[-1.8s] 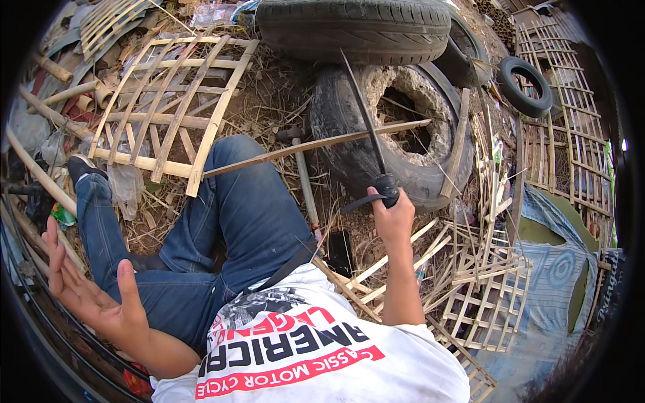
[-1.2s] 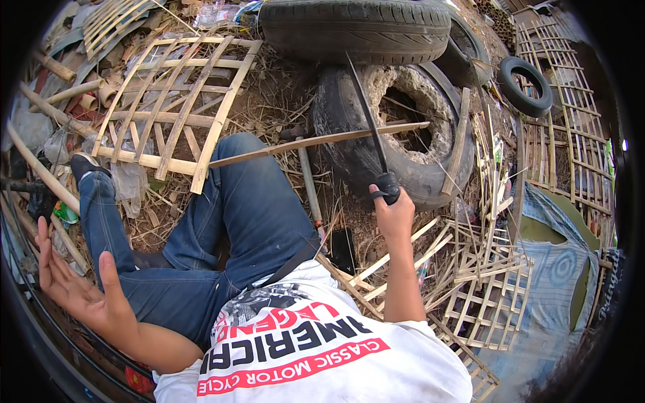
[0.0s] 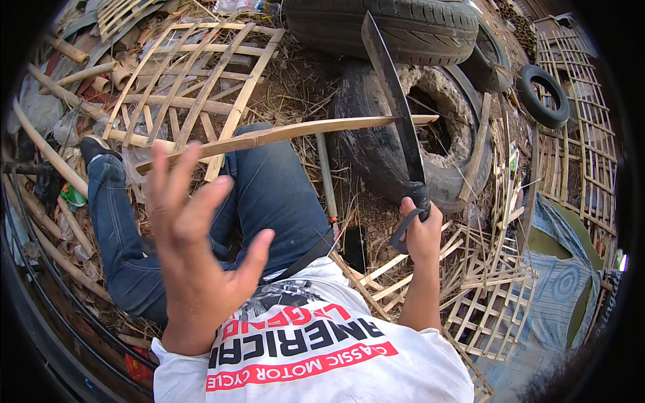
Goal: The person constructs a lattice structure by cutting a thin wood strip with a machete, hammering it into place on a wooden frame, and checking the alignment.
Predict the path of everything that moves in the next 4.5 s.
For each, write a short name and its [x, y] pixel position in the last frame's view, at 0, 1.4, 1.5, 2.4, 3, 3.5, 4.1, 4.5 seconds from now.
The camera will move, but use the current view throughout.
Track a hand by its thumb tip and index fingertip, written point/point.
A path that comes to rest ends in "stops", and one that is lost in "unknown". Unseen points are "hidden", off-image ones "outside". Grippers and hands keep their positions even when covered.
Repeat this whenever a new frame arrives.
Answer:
machete with black wrapped handle: [406, 131] [328, 174] [326, 173] [327, 171] [324, 169] [323, 167] [344, 173] [373, 185]
thin bamboo strip: [287, 131] [284, 184] [285, 183] [290, 180] [290, 178] [289, 177] [297, 182] [276, 202]
left hand: [256, 225]/[226, 172] [290, 205]/[267, 202] [293, 206]/[267, 202] [296, 205]/[270, 198] [293, 202]/[268, 199] [284, 186]/[271, 194] [299, 189]/[280, 199] [322, 208]/[294, 195]
right hand: [402, 196]/[405, 210] [343, 241]/[341, 224] [343, 242]/[340, 226] [346, 239]/[346, 223] [344, 238]/[344, 219] [346, 228]/[344, 212] [353, 248]/[360, 230] [380, 266]/[381, 248]

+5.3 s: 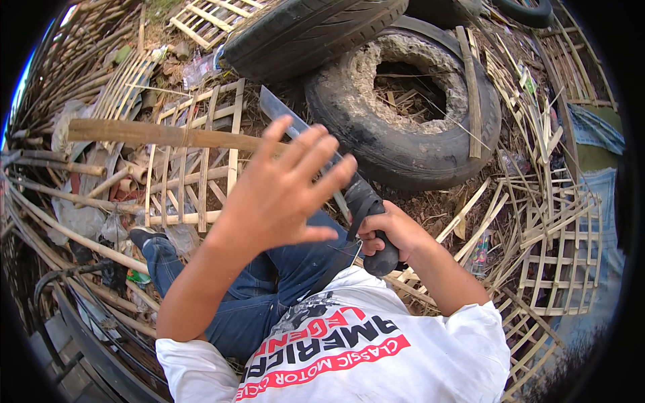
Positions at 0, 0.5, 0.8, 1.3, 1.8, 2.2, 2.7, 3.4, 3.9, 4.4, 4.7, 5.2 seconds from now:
machete with black wrapped handle: [338, 169] [352, 156] [365, 152] [343, 117] [323, 179] [303, 185] [284, 176] [291, 170] [297, 164] [301, 177] [299, 177] [264, 180]
thin bamboo strip: [207, 139] [232, 72] [296, 46] [333, 30] [219, 180] [230, 197] [226, 188] [233, 189] [237, 185] [240, 195] [240, 192] [238, 186]
left hand: [327, 230]/[345, 161] [387, 270]/[419, 236] [394, 268]/[430, 237] [421, 195]/[445, 167] [259, 196]/[213, 188] [249, 206]/[213, 206] [243, 178]/[230, 176] [285, 187]/[297, 159] [293, 182]/[298, 154] [309, 208]/[304, 164] [307, 201]/[298, 166] [285, 203]/[276, 166]
right hand: [356, 229]/[351, 220] [356, 202]/[347, 199] [370, 198]/[359, 193] [383, 205]/[371, 200] [346, 242]/[346, 234] [346, 239]/[333, 224] [300, 219]/[307, 191] [297, 220]/[313, 164] [299, 192]/[322, 156] [296, 218]/[323, 174] [297, 220]/[314, 182] [254, 234]/[264, 184]

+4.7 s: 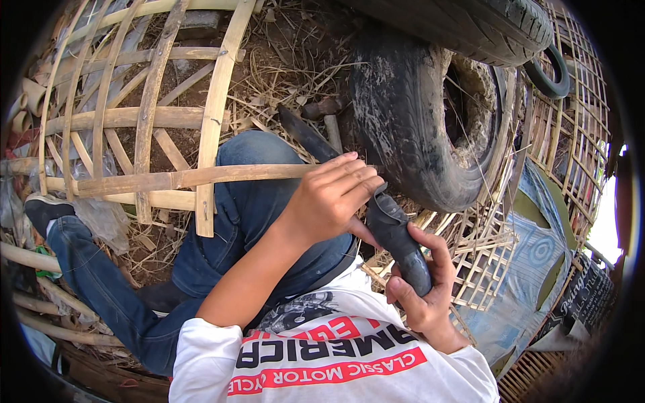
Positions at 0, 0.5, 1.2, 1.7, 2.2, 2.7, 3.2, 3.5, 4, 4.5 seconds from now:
machete with black wrapped handle: [378, 199] [342, 202] [337, 144] [346, 79] [339, 63] [341, 48] [394, 60] [312, 30] [334, 53] [324, 47]
thin bamboo strip: [237, 173] [251, 175] [229, 172] [214, 165] [225, 163] [228, 152] [230, 166] [189, 151] [187, 162] [191, 153]
left hand: [376, 233]/[376, 179] [351, 234]/[345, 169] [372, 171]/[343, 106] [341, 114]/[329, 50] [306, 113]/[328, 40] [308, 103]/[327, 26] [269, 144]/[245, 39] [214, 277]/[127, 167] [304, 99]/[318, 33] [303, 103]/[310, 35]
right hand: [392, 279]/[411, 227] [354, 313]/[380, 240] [372, 272]/[413, 207] [428, 87]/[422, 86] [451, 74]/[428, 70] [445, 40]/[444, 40] [551, 107]/[536, 103] outside [390, 29]/[401, 34] [390, 21]/[419, 34]

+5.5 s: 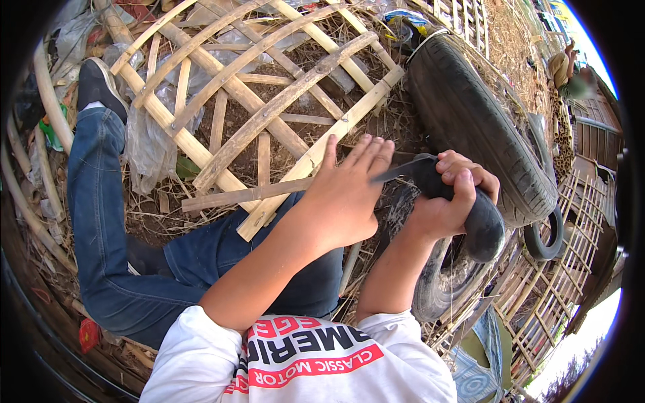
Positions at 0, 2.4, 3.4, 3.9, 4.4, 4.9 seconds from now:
machete with black wrapped handle: [418, 169] [424, 162] [412, 152] [413, 156] [407, 166] [424, 321]
thin bamboo strip: [302, 184] [307, 162] [317, 163] [302, 164] [288, 177] [342, 282]
left hand: [359, 199]/[385, 143] [378, 196]/[412, 149] [281, 229]/[301, 120] [379, 195]/[407, 142] [361, 191]/[373, 126] [325, 303]/[301, 285]
right hand: [465, 174]/[465, 179] [466, 172]/[472, 179] [482, 169]/[482, 173] [448, 148]/[455, 154] [450, 169]/[460, 177] [392, 371]/[443, 368]

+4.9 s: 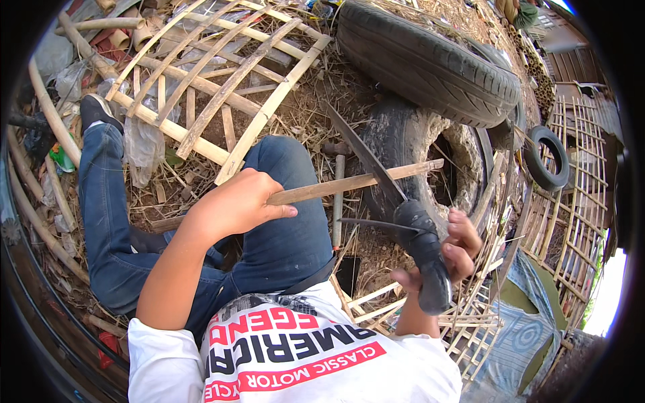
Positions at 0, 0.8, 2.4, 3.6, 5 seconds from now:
machete with black wrapped handle: [395, 195] [407, 199] [410, 193] [433, 172] [403, 193]
thin bamboo strip: [307, 192] [364, 183] [370, 160] [383, 112] [376, 152]
left hand: [294, 215]/[271, 207] [345, 195]/[344, 172] unknown
right hand: [390, 279]/[448, 251] [383, 243]/[387, 242] [385, 240]/[388, 237] [392, 228]/[395, 224] [361, 236]/[363, 238]

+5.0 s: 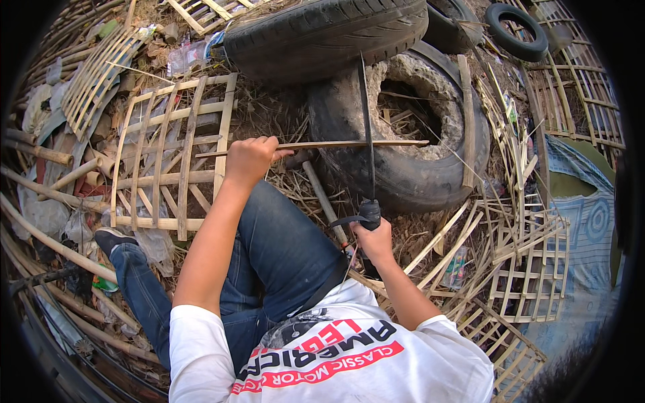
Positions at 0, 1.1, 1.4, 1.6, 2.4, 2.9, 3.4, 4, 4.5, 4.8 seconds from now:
machete with black wrapped handle: [370, 161] [384, 143] [416, 166] [412, 172] [299, 157] [305, 154] [286, 128] [266, 93] [244, 93] [257, 91]
thin bamboo strip: [314, 145] [280, 158] [266, 157] [245, 159] [297, 190] stops
left hand: [290, 153]/[267, 151] [267, 169]/[239, 179] [237, 174]/[218, 183] [218, 183]/[203, 188] [250, 189]/[263, 154] [273, 168]/[296, 137] [276, 160]/[282, 120] [274, 128]/[264, 82] [270, 128]/[259, 88] [277, 127]/[262, 85]
right hand: [353, 223]/[357, 224] [369, 231]/[375, 230] [399, 236]/[403, 237] [398, 236]/[402, 237] [324, 229]/[328, 215] [327, 212]/[334, 206] [305, 148]/[306, 125] [275, 83]/[306, 45] [221, 61]/[247, 61] [256, 59]/[267, 58]

